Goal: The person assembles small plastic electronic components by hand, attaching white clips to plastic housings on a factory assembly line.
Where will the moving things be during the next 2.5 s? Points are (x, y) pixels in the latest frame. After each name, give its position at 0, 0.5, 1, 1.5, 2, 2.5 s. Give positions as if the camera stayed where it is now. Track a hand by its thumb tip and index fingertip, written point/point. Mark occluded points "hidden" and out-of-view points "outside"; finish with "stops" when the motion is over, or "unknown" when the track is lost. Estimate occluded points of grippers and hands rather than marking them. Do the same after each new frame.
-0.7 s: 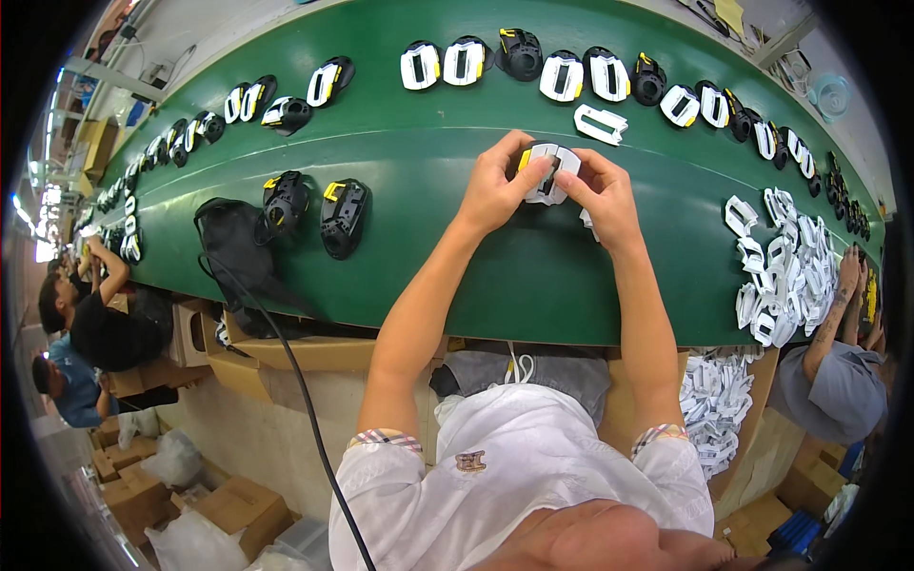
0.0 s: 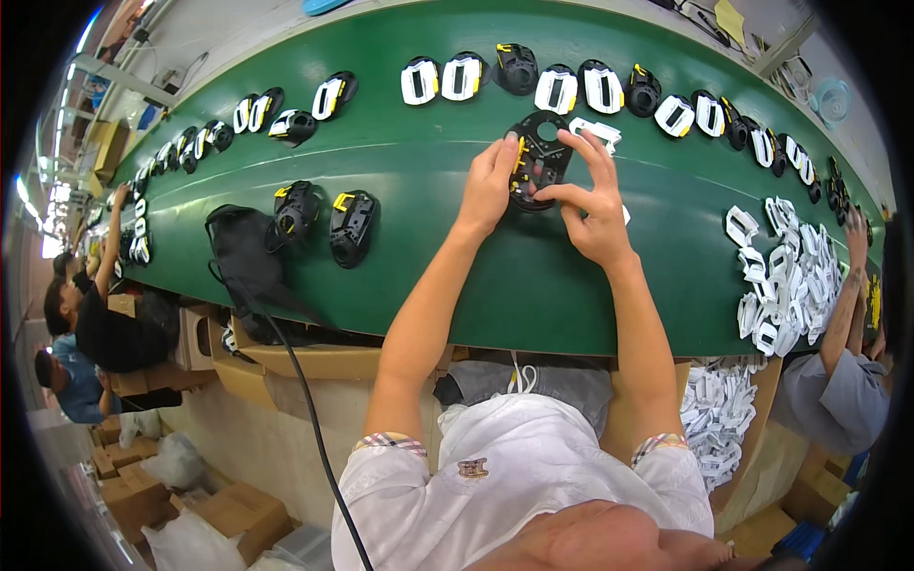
black plastic housing with white clip and yellow buttons: (537, 163) (540, 175) (545, 173) (548, 179) (558, 186) (553, 189)
left hand: (513, 137)/(535, 149) (517, 146)/(523, 137) (527, 152)/(529, 145) (528, 160)/(527, 147) (536, 169)/(536, 150) (535, 165)/(534, 155)
right hand: (575, 194)/(551, 178) (555, 180)/(550, 158) (557, 178)/(554, 156) (560, 186)/(562, 153) (562, 185)/(566, 160) (559, 192)/(564, 165)

